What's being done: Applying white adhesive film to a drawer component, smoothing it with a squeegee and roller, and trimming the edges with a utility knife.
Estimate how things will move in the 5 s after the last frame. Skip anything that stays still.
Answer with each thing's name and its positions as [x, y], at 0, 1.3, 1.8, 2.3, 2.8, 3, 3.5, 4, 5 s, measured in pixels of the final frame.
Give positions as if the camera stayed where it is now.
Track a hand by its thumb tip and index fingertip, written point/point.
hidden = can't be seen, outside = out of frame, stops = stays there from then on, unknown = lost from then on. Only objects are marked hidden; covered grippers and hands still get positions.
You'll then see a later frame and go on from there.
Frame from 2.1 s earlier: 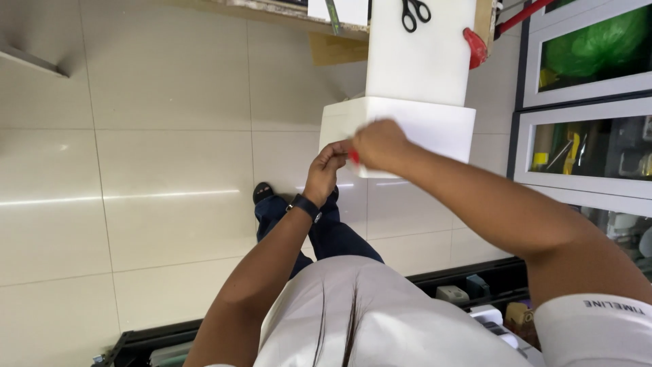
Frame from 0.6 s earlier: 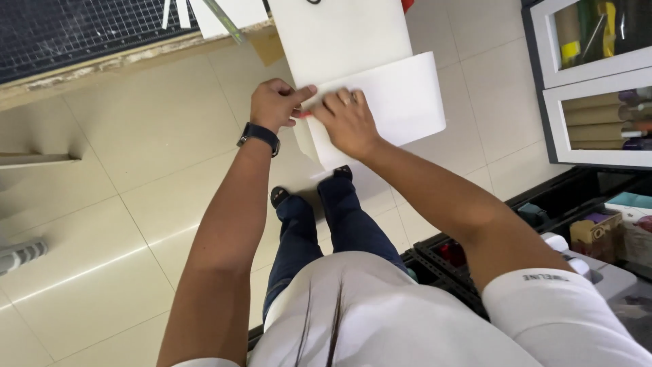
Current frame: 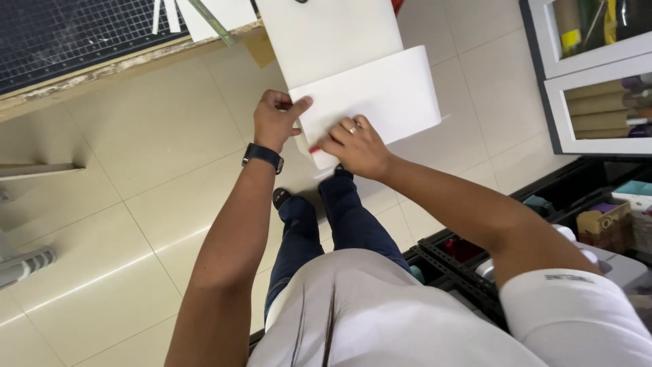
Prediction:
red squeegee: [316, 150] [358, 75] [409, 72] [324, 134] [340, 133] [463, 100] [351, 138] [401, 111] [447, 114]
left hand: [310, 98]/[291, 101] [289, 113]/[292, 119] [307, 114]/[294, 117] [306, 119]/[291, 118] [305, 121]/[283, 111] [330, 135]/[308, 110] [350, 149]/[347, 122] [346, 153]/[343, 123] [382, 142]/[378, 112]
right hand: [322, 146]/[322, 143] [372, 96]/[372, 79] [411, 94]/[421, 65] [330, 156]/[325, 128] [346, 155]/[339, 142] [460, 111]/[482, 90] [357, 150]/[356, 126] [404, 126]/[405, 106] [445, 124]/[464, 103]

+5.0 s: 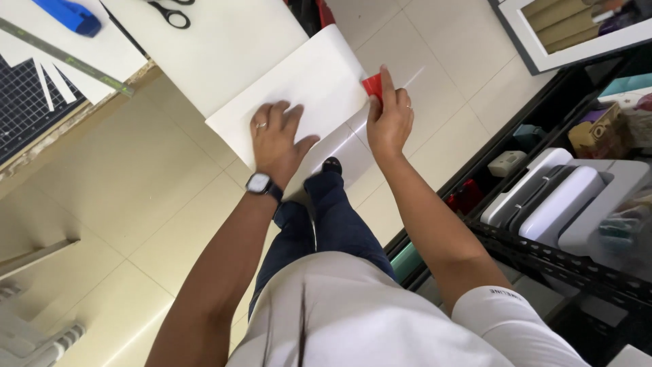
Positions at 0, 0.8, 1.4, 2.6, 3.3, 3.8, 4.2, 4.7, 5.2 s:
red squeegee: [374, 86] [345, 92] [327, 108] [273, 151] [281, 124] [285, 106] [295, 64] [369, 46] [351, 100]
white film-covered drawer component: [290, 102] [294, 103] [291, 104] [287, 102] [285, 100] [284, 105] [284, 104] [287, 97] [272, 113]
left hand: [318, 136]/[301, 108] [309, 134]/[301, 105] [305, 139]/[296, 109] [280, 149]/[257, 128] [262, 156]/[213, 148] [277, 164]/[208, 150] [276, 163]/[205, 148] [279, 157]/[234, 123] [331, 80]/[343, 64]
right hand: [377, 96]/[385, 70] [354, 104]/[347, 82] [341, 119]/[326, 100] [292, 160]/[266, 144] [269, 177]/[248, 166] [303, 118]/[298, 107] [313, 84]/[310, 71] [372, 63]/[380, 27] [352, 109]/[348, 82]

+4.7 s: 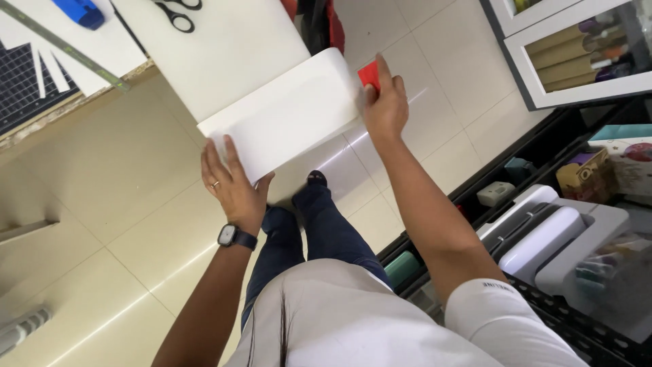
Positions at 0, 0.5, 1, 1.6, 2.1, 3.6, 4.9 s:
red squeegee: [370, 75] [347, 125] [317, 65] [325, 98] [278, 86] [212, 140] [209, 136]
white film-covered drawer component: [283, 116] [267, 128] [274, 127] [271, 127] [269, 130] [281, 120] [278, 120]
left hand: [269, 172]/[227, 137] [330, 102]/[342, 88] [316, 150]/[306, 112] [313, 149]/[304, 112] [293, 158]/[280, 124] [286, 170]/[212, 154] [284, 173]/[208, 155]
right hand: [371, 91]/[382, 59] [347, 134]/[346, 107] [332, 66]/[313, 53] [332, 100]/[312, 98] [288, 87]/[268, 82] [233, 135]/[210, 135] [227, 131]/[207, 130]

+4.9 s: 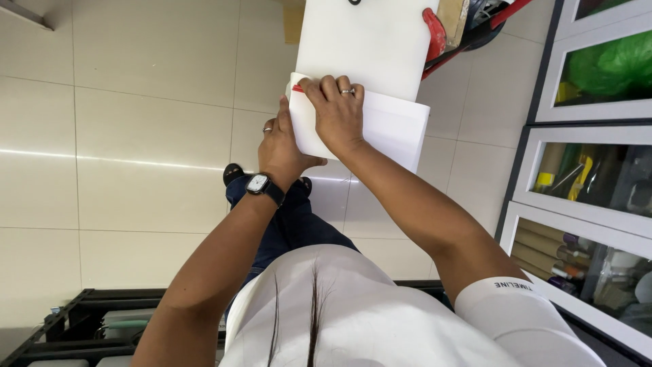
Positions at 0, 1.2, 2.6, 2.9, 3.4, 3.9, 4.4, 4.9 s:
red squeegee: [298, 89] [403, 126] [300, 88] [297, 90] [289, 142] [359, 114] [400, 120] [339, 97]
left hand: [325, 166]/[281, 101] [310, 161]/[282, 100] [276, 129]/[286, 107] [271, 121]/[286, 105] [269, 115]/[286, 105] [289, 115]/[282, 106] [283, 104]/[283, 108] [287, 100]/[289, 109]
right hand: [315, 97]/[302, 83] [399, 140]/[422, 121] [314, 99]/[306, 87] [308, 99]/[302, 85] [299, 145]/[295, 140] [362, 144]/[369, 129] [392, 146]/[422, 117] [333, 123]/[344, 107]

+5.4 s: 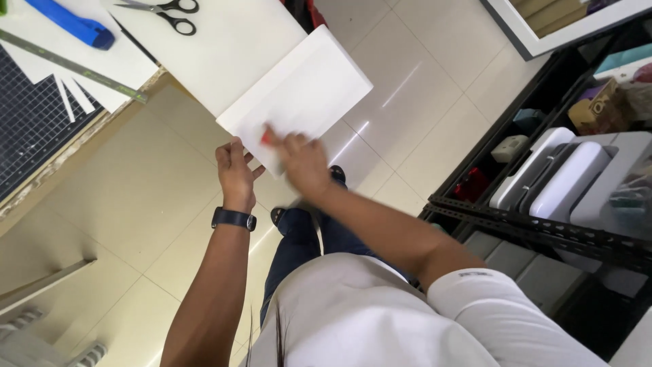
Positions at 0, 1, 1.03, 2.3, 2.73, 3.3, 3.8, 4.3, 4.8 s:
red squeegee: [267, 137] [391, 70] [393, 69] [322, 120] [349, 99] [340, 107] [336, 107] [295, 142] [299, 130]
left hand: [235, 138]/[240, 142] [270, 142]/[218, 132] [279, 142]/[234, 126] [314, 135]/[300, 116] [316, 135]/[301, 117] [316, 138]/[300, 117] [289, 159]/[266, 137] [287, 159]/[229, 147] [287, 161]/[229, 145]
right hand: [286, 160]/[275, 143] [394, 84]/[402, 55] [393, 86]/[402, 57] [335, 129]/[328, 120] [359, 114]/[352, 100] [351, 121]/[346, 104] [349, 122]/[337, 99] [314, 159]/[295, 138] [322, 143]/[308, 127]

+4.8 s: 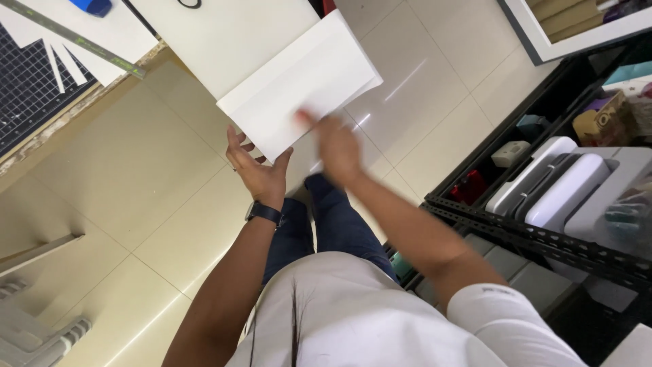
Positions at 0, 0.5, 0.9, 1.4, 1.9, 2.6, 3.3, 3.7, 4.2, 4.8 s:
red squeegee: [303, 117] [382, 69] [366, 75] [358, 50] [339, 46] [312, 39] [271, 66] [267, 86] [246, 110] [238, 119]
white film-covered drawer component: [298, 88] [295, 88] [293, 87] [292, 84] [297, 86] [283, 88] [290, 88] [293, 86] stops
left hand: [288, 149]/[227, 128] [288, 151]/[226, 128] [290, 151]/[226, 128] [291, 147]/[224, 127] [231, 133]/[245, 130] [295, 150]/[222, 121] [292, 144]/[224, 122] stops
right hand: [326, 133]/[312, 114] [387, 88]/[389, 59] [378, 95]/[373, 65] [364, 72]/[368, 37] [251, 124]/[249, 91] [328, 48]/[313, 30] [287, 58]/[276, 60] [284, 81]/[275, 83] [262, 99]/[252, 105] [254, 108]/[241, 111]

